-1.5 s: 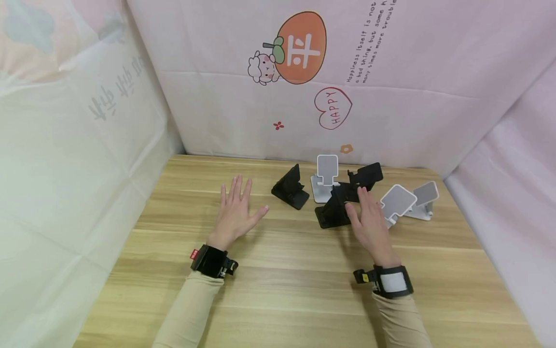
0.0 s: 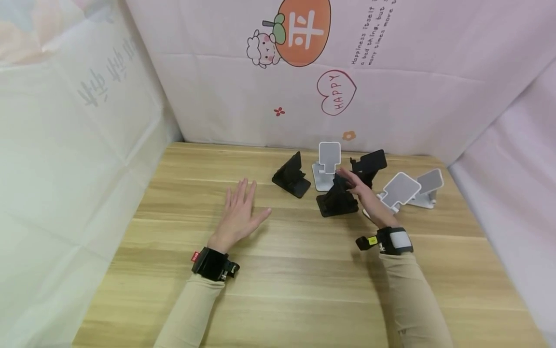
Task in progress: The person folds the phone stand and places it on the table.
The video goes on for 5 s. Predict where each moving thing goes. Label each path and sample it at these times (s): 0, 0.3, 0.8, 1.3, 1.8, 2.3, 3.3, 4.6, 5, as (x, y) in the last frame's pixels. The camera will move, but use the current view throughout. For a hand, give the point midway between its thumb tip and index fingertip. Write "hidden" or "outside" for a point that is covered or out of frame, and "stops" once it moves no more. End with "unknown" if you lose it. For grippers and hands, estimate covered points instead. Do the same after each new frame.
black folding phone stand: (337, 197) (336, 198) (336, 203) (329, 210) (313, 209) (304, 209) (307, 213) stops
left hand: (267, 195) (267, 197) (270, 200) (273, 203) (278, 202) (293, 205) (299, 214) stops
right hand: (351, 180) (346, 180) (344, 183) (340, 190) (331, 189) (328, 190) (319, 189) (309, 206) (309, 204)

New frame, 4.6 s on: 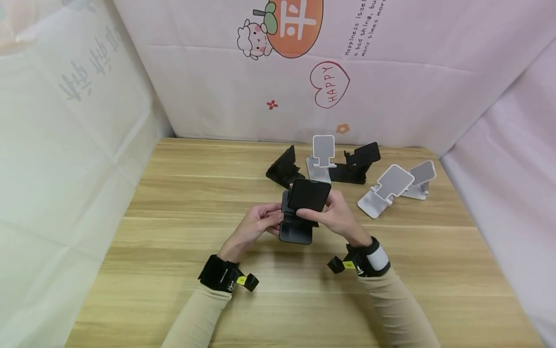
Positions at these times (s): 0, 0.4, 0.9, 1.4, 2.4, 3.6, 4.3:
black folding phone stand: (301, 210) (301, 210) (301, 212) (302, 212) (301, 213) (289, 206) (290, 206)
left hand: (293, 212) (294, 212) (294, 213) (295, 214) (295, 215) (284, 203) (284, 203)
right hand: (304, 201) (303, 199) (304, 198) (305, 196) (306, 195) (314, 195) (307, 207)

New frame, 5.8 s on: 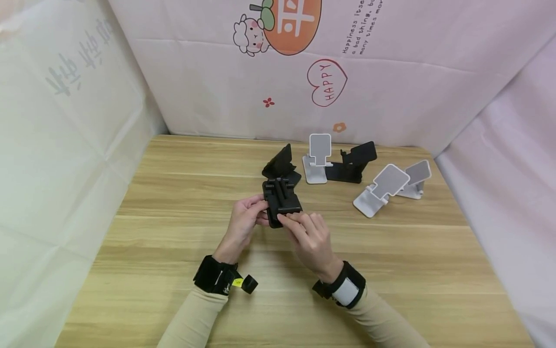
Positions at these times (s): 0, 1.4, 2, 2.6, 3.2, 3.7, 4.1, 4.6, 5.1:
black folding phone stand: (281, 202) (281, 203) (278, 205) (279, 206) (278, 206) (258, 201) (239, 199) (225, 204) (223, 206)
left hand: (276, 199) (271, 196) (273, 198) (274, 199) (272, 199) (253, 197) (233, 194) (220, 199) (219, 201)
right hand: (288, 219) (299, 197) (296, 200) (296, 202) (296, 202) (303, 198) (311, 197) stops

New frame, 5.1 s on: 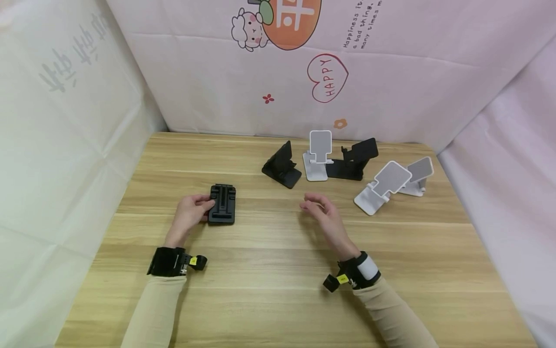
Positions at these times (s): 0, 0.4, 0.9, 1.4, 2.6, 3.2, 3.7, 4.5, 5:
left hand: (218, 199) (218, 201) (218, 202) (216, 185) (286, 153) stops

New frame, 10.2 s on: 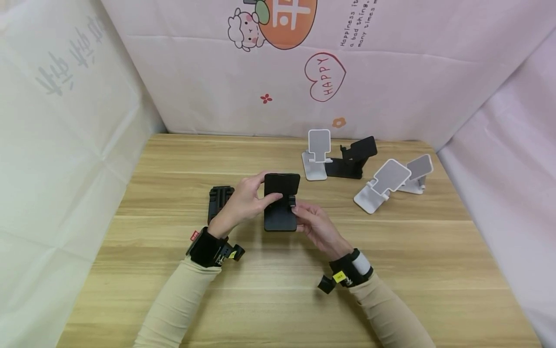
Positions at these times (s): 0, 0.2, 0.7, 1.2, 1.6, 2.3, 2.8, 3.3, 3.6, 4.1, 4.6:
left hand: (288, 185) (288, 185) (286, 185) (285, 185) (286, 181) (287, 183) (290, 188) (293, 195) (295, 198) (296, 203) (296, 208)
right hand: (297, 208) (297, 209) (295, 210) (294, 211) (294, 210) (294, 209) (297, 206) (301, 201) (302, 199) stops

